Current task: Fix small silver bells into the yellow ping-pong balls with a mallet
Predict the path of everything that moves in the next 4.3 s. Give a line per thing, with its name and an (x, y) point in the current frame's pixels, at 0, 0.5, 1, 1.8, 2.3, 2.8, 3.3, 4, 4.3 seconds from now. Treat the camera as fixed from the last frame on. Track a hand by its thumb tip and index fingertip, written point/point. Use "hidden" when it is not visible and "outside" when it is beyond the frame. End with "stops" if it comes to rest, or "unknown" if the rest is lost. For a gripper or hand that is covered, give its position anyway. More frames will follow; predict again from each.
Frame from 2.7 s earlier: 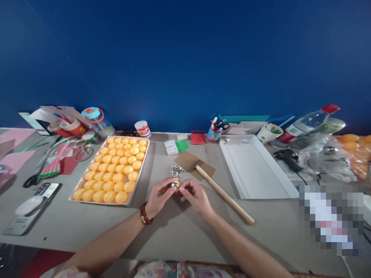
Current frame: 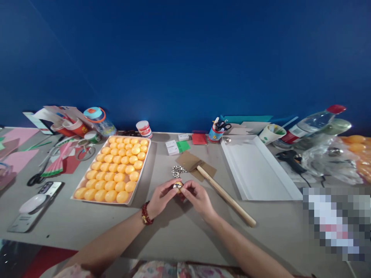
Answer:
yellow ping-pong ball with silver studs: (178, 186) (178, 186) (179, 186) (174, 182) (171, 183) stops
wooden-handled mallet: (221, 192) (221, 192) (221, 192) (221, 191) (219, 189) (208, 199) stops
left hand: (209, 190)/(213, 182) (209, 189)/(213, 182) (209, 190)/(213, 182) (204, 184)/(208, 178) (201, 182)/(205, 174) stops
right hand: (215, 190)/(216, 192) (215, 189)/(216, 192) (215, 189)/(217, 192) (236, 178)/(236, 175) (239, 176)/(238, 177) (225, 191)/(222, 186) stops

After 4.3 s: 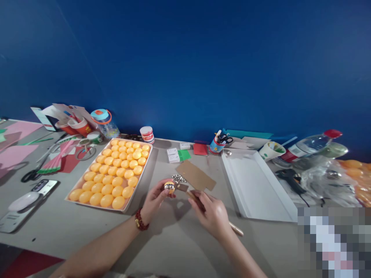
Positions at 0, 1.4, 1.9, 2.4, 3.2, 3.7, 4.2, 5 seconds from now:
yellow ping-pong ball with silver studs: (169, 188) (169, 190) (173, 201) (175, 202) (175, 204) (179, 199) (174, 194) (167, 194)
wooden-handled mallet: (209, 207) (221, 201) stops
left hand: (200, 190)/(205, 182) (202, 196)/(205, 189) (211, 214)/(215, 199) (214, 215)/(217, 198) (213, 213)/(217, 200) (213, 208)/(217, 195) (208, 202)/(209, 192) (199, 194)/(205, 193)
right hand: (225, 201)/(222, 196) (235, 190)/(232, 186) (214, 209)/(210, 196) (215, 207)/(208, 202) (217, 200)/(208, 204) (215, 206)/(212, 196) (216, 198)/(211, 197) (215, 189)/(211, 188)

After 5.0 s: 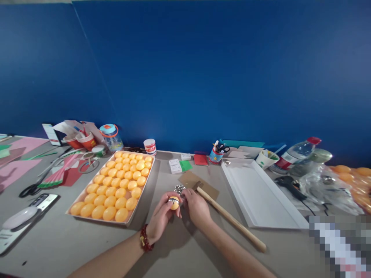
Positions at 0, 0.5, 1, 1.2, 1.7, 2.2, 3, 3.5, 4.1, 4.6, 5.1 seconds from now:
yellow ping-pong ball with silver studs: (173, 203) (174, 201) (178, 203) (182, 204) (186, 205) stops
left hand: (205, 202)/(210, 201) (205, 201)/(208, 196) (207, 204)/(212, 197) (211, 207)/(215, 200) (214, 210)/(217, 201) (215, 212)/(218, 203) stops
right hand: (219, 200)/(215, 199) (219, 200)/(215, 199) (220, 203)/(222, 205) (224, 209)/(225, 213) (225, 213)/(224, 215) stops

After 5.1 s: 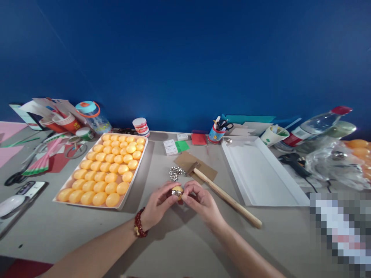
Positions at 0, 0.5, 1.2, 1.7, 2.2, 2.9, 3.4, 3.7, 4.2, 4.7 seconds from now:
yellow ping-pong ball with silver studs: (177, 192) (178, 192) (178, 192) (177, 192) (178, 193) (178, 192) (178, 192) (177, 193) (172, 188) (169, 186)
wooden-handled mallet: (223, 194) (223, 194) (223, 194) (223, 194) (223, 194) (223, 194) (223, 194) (223, 194) (223, 194) (215, 195)
left hand: (209, 197)/(214, 188) (209, 197)/(214, 187) (209, 198)/(214, 188) (209, 198)/(214, 188) (209, 198)/(213, 188) (209, 197)/(213, 185) (209, 198)/(213, 186) (208, 197)/(212, 186) (202, 191)/(207, 182) (200, 186)/(204, 177)
right hand: (217, 196)/(218, 200) (217, 196)/(218, 200) (216, 196)/(217, 200) (215, 197)/(217, 200) (215, 197)/(218, 201) (216, 196)/(217, 199) (215, 196)/(217, 200) (221, 194)/(221, 198) (242, 184)/(239, 178) (236, 186)/(231, 185)

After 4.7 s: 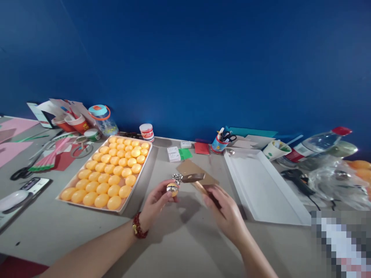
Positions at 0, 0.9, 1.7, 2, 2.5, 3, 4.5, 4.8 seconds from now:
yellow ping-pong ball with silver studs: (172, 190) (173, 189) (173, 189) (172, 188) (172, 187) (172, 189) (182, 201) (181, 203)
wooden-handled mallet: (217, 203) (213, 211) (214, 208) (212, 211) (213, 210) (213, 208) (228, 205) (228, 205)
left hand: (203, 193)/(207, 184) (203, 192)/(206, 183) (204, 194)/(206, 183) (203, 194)/(206, 183) (203, 193)/(205, 182) (202, 192)/(206, 183) (212, 214)/(219, 198) (213, 215)/(220, 201)
right hand: (239, 196)/(234, 194) (231, 203)/(225, 198) (235, 201)/(229, 194) (230, 204)/(224, 197) (231, 204)/(224, 198) (233, 201)/(227, 195) (217, 209)/(211, 208) (217, 211)/(212, 214)

